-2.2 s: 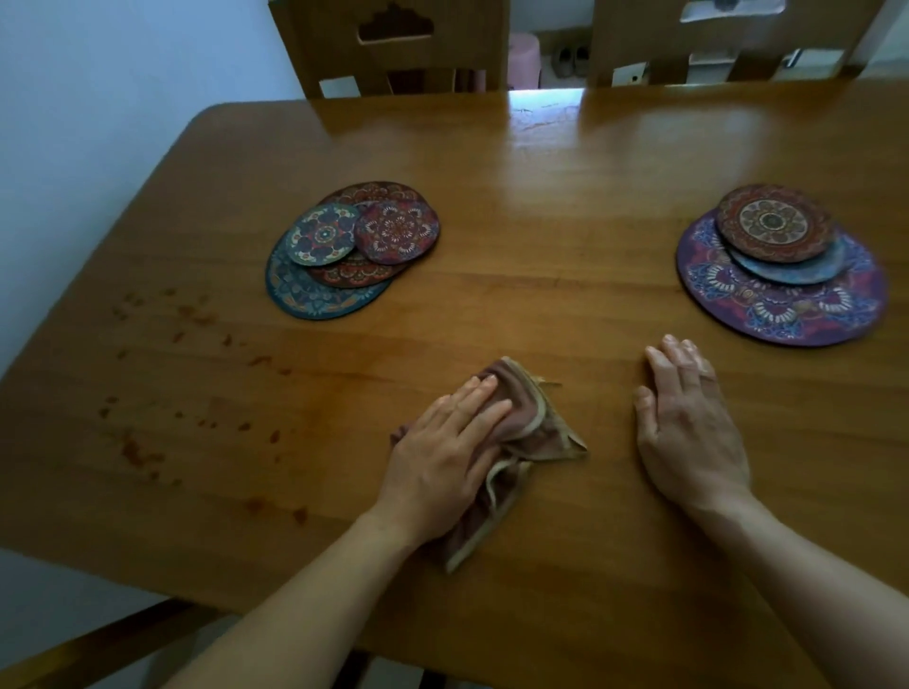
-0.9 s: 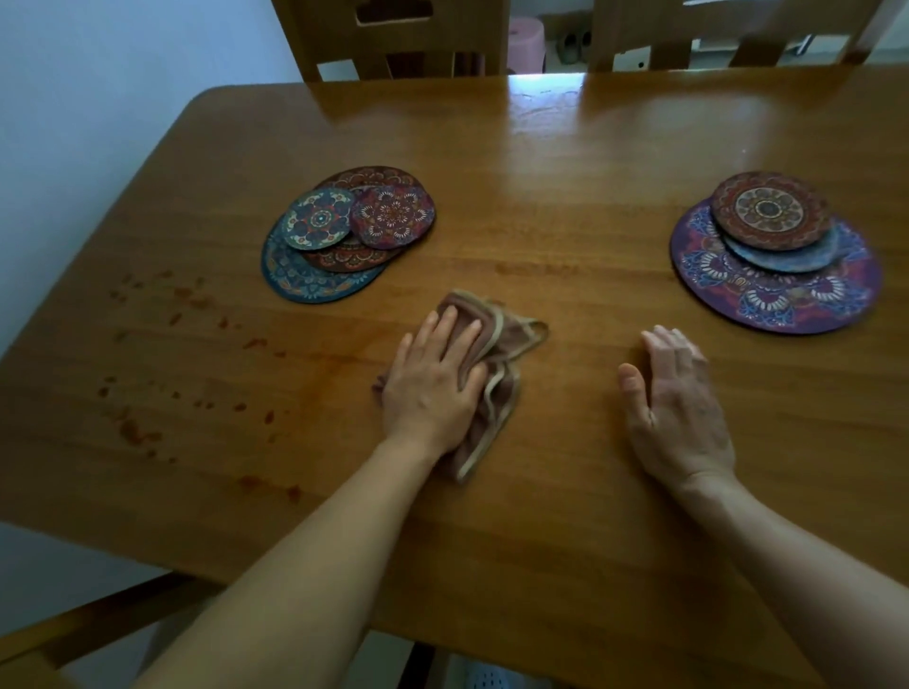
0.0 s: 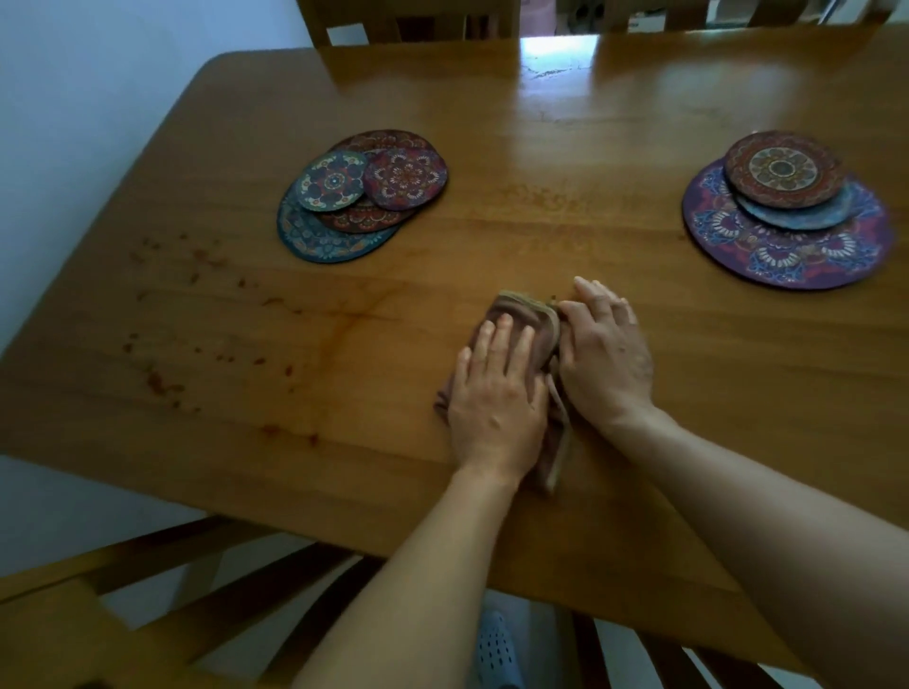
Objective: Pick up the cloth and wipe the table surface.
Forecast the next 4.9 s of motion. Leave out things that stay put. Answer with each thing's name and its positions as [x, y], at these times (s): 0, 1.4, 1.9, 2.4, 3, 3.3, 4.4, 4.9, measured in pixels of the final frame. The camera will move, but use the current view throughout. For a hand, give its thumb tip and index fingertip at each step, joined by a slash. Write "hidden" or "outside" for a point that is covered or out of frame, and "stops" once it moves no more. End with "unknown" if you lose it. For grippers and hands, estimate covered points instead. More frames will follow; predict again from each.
brown cloth with beige trim: [518, 376] [434, 321] [476, 363] [559, 238] [549, 438] [640, 360] [433, 371] [297, 399]
left hand: [538, 372]/[522, 326] [409, 321]/[430, 313] [432, 379]/[417, 343] [432, 377]/[418, 344] [424, 380]/[419, 358] [238, 448]/[201, 441] [213, 439]/[191, 451] [227, 443]/[201, 449]
right hand: [564, 324]/[559, 305] [486, 318]/[480, 287] [464, 365]/[474, 322] [531, 241]/[546, 211] [555, 480]/[537, 417] [612, 379]/[636, 336] [428, 393]/[418, 346] [268, 441]/[279, 384]

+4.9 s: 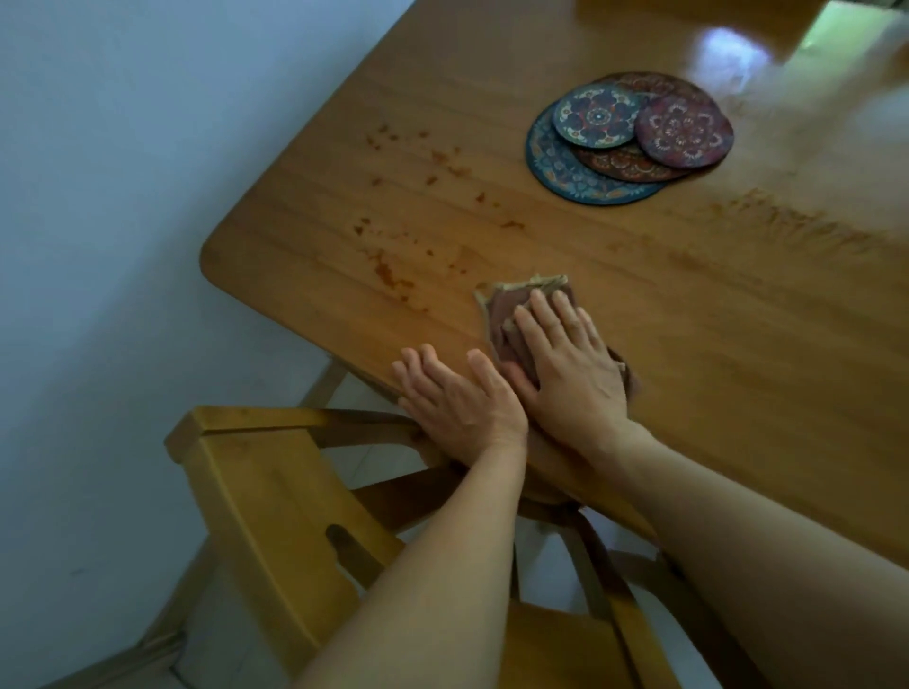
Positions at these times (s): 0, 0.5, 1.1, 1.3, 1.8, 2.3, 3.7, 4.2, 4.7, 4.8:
brown cloth with beige trim: [543, 330] [630, 314] [402, 248] [356, 249] [435, 249] [488, 206] [443, 130] [301, 162] [348, 274] [370, 238]
left hand: [469, 350]/[425, 347] [273, 272]/[250, 269] [282, 264]/[253, 271] [280, 265]/[253, 272] [278, 263]/[251, 269] [281, 264]/[251, 269] [285, 263]/[253, 270] [279, 260]/[251, 267] [272, 260]/[248, 269] [273, 257]/[247, 268]
right hand: [507, 361]/[520, 309] [609, 325]/[642, 291] [361, 260]/[398, 221] [358, 247]/[349, 224] [407, 277]/[421, 239] [474, 208]/[500, 180] [439, 144]/[449, 109] [309, 172]/[281, 151] [382, 285]/[336, 271] [399, 249]/[355, 228]

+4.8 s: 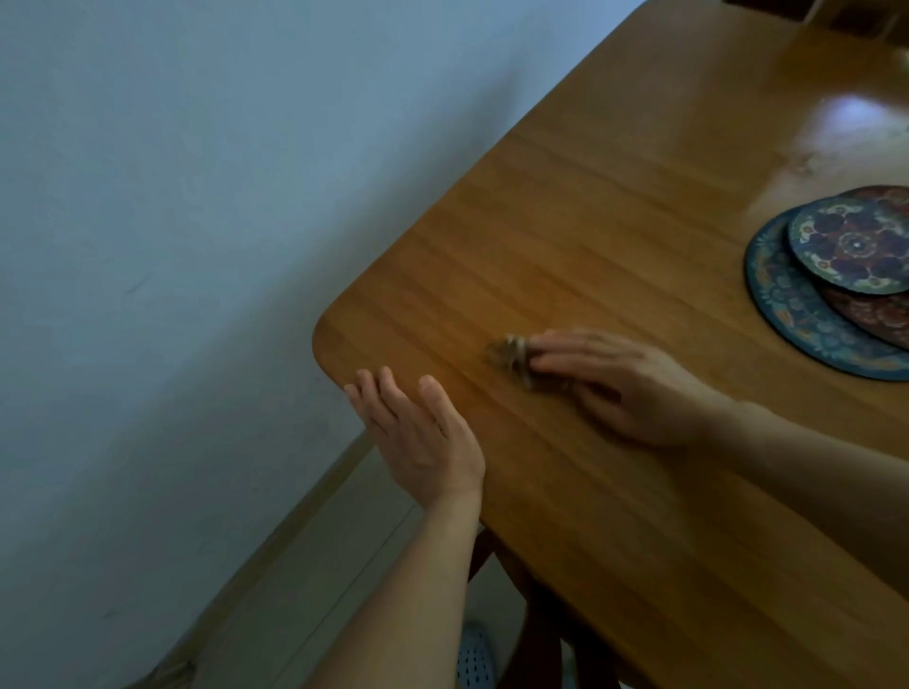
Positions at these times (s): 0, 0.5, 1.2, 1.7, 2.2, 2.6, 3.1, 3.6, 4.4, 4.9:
brown cloth with beige trim: [543, 369] [463, 317] [575, 608] outside outside hidden hidden hidden hidden hidden
left hand: [420, 378]/[375, 368] [427, 374]/[377, 365] [384, 373]/[351, 362] [653, 433]/[666, 419] outside unknown
right hand: [577, 388]/[529, 356] [486, 336]/[447, 304] [593, 615]/[546, 553] outside unknown

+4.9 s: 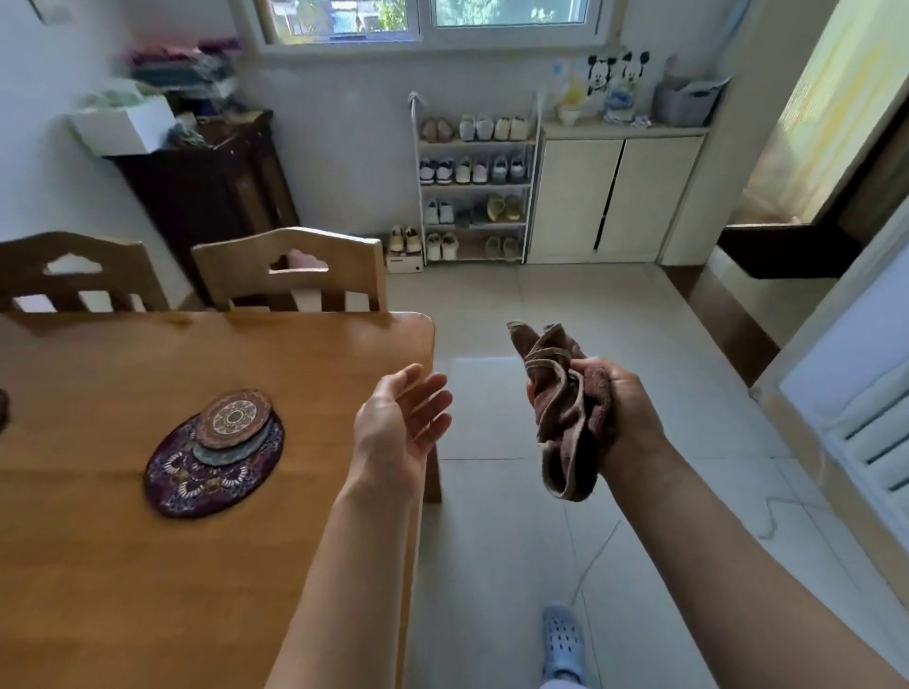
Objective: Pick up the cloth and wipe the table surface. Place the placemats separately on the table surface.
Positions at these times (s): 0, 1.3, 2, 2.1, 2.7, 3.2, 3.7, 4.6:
brown cloth with beige trim: [568, 408] [488, 124] [368, 87] [346, 93] [243, 96] [201, 118] [202, 124] hidden
left hand: [399, 376]/[426, 371] [432, 130]/[440, 129] [325, 103]/[329, 100] [306, 105]/[310, 101] [207, 95]/[211, 93] [179, 110]/[182, 110] [164, 119]/[166, 117] [131, 128]/[129, 131]
right hand: [560, 364]/[539, 334] [482, 101]/[472, 93] [365, 75]/[354, 68] [345, 80]/[329, 71] [241, 87]/[230, 78] [199, 110]/[195, 107] [183, 115]/[182, 118] [121, 116]/[118, 119]

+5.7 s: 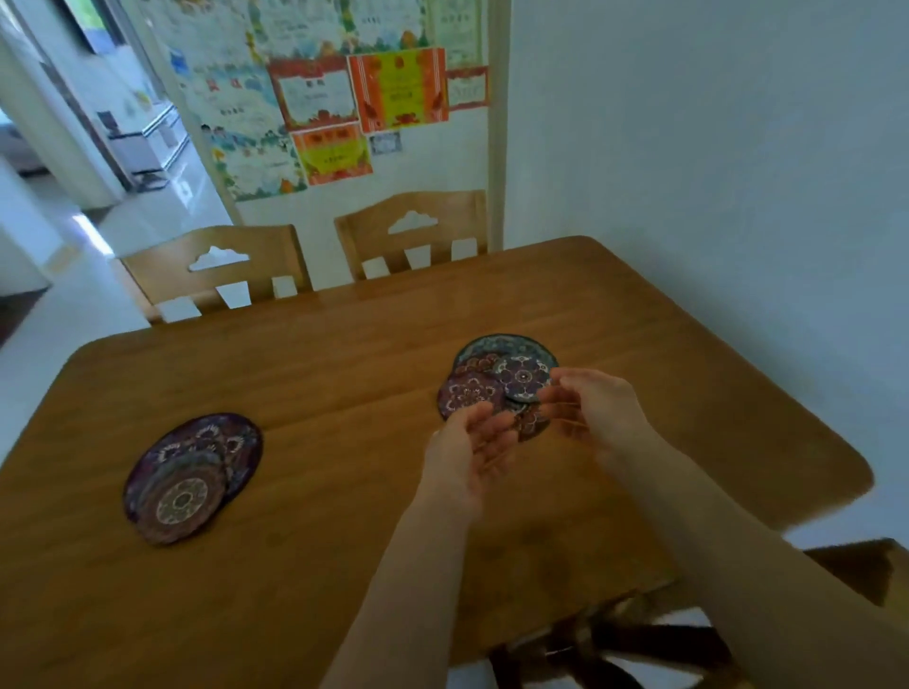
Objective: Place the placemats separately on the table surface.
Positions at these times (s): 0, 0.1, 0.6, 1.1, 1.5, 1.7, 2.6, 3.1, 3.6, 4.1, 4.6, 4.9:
small navy floral coaster: [523, 376] [523, 376] [517, 377] [523, 384] [504, 344] [471, 300] [442, 293] stops
small maroon floral coaster: [469, 395] [469, 395] [480, 398] [484, 408] [450, 382] [413, 346] [368, 331] [305, 336] [237, 340] stops
small rust-brown mandala mat: [180, 500] [180, 500] [180, 500] [180, 500] [180, 500] [180, 500] [180, 500] [180, 500] [180, 500] [180, 500] [200, 516] [199, 576]
small light blue mandala mat: [178, 462] [178, 462] [178, 462] [178, 462] [178, 462] [178, 462] [178, 462] [178, 462] [178, 462] [178, 462] [181, 463] [234, 473]
left hand: [479, 411]/[497, 411] [472, 397]/[489, 396] [468, 365]/[462, 353] [474, 385]/[457, 358] [436, 358]/[431, 362] [397, 339]/[388, 345] [353, 336]/[349, 336] unknown
right hand: [565, 380]/[548, 376] [545, 369]/[536, 367] [519, 361]/[515, 353] [518, 367]/[531, 351] [511, 320]/[520, 325] [487, 304]/[484, 303] [393, 306]/[392, 306] [340, 335]/[331, 336] [305, 356]/[297, 353] [235, 432]/[226, 437] [204, 446]/[207, 457] [253, 441]/[255, 436]

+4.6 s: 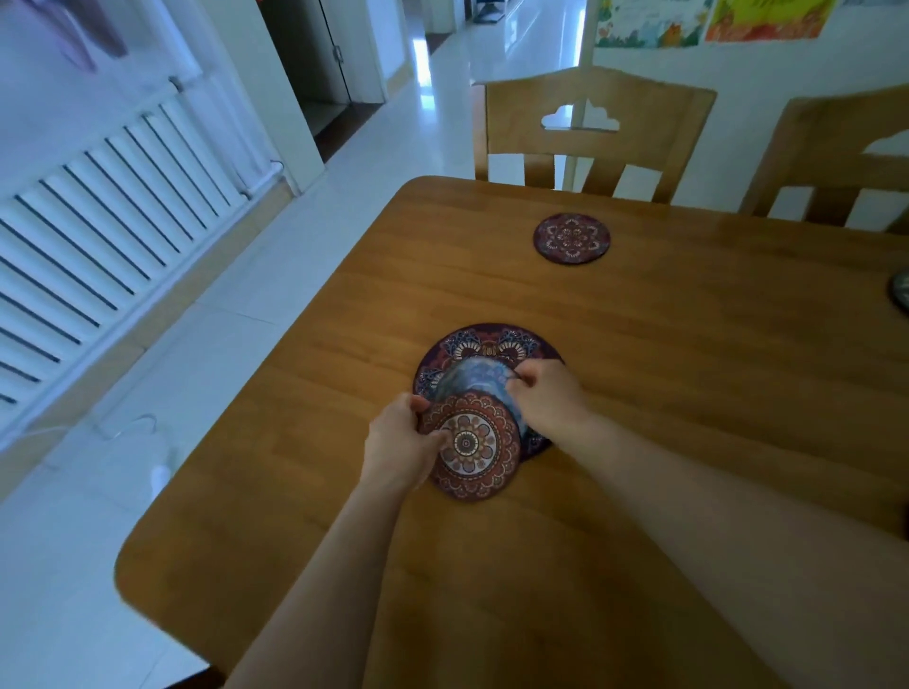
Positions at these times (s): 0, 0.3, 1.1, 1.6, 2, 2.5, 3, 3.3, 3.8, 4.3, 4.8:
small rust-brown mandala mat: [469, 443] [447, 512] [368, 538] stops
small light blue mandala mat: [483, 384] [537, 438] [663, 626] outside outside stops
large red-brown mandala placemat: outside outside outside outside outside outside outside outside [689, 398] [680, 405] [670, 404]
left hand: [453, 433]/[427, 407] [412, 499]/[411, 474] [484, 561]/[454, 524] [781, 685]/[755, 659] outside outside outside outside [691, 421]/[674, 400] [684, 454]/[655, 423] [668, 453]/[640, 419]
right hand: [510, 374]/[509, 392] [578, 413]/[575, 400] [736, 641]/[714, 626] outside outside outside outside outside outside outside outside

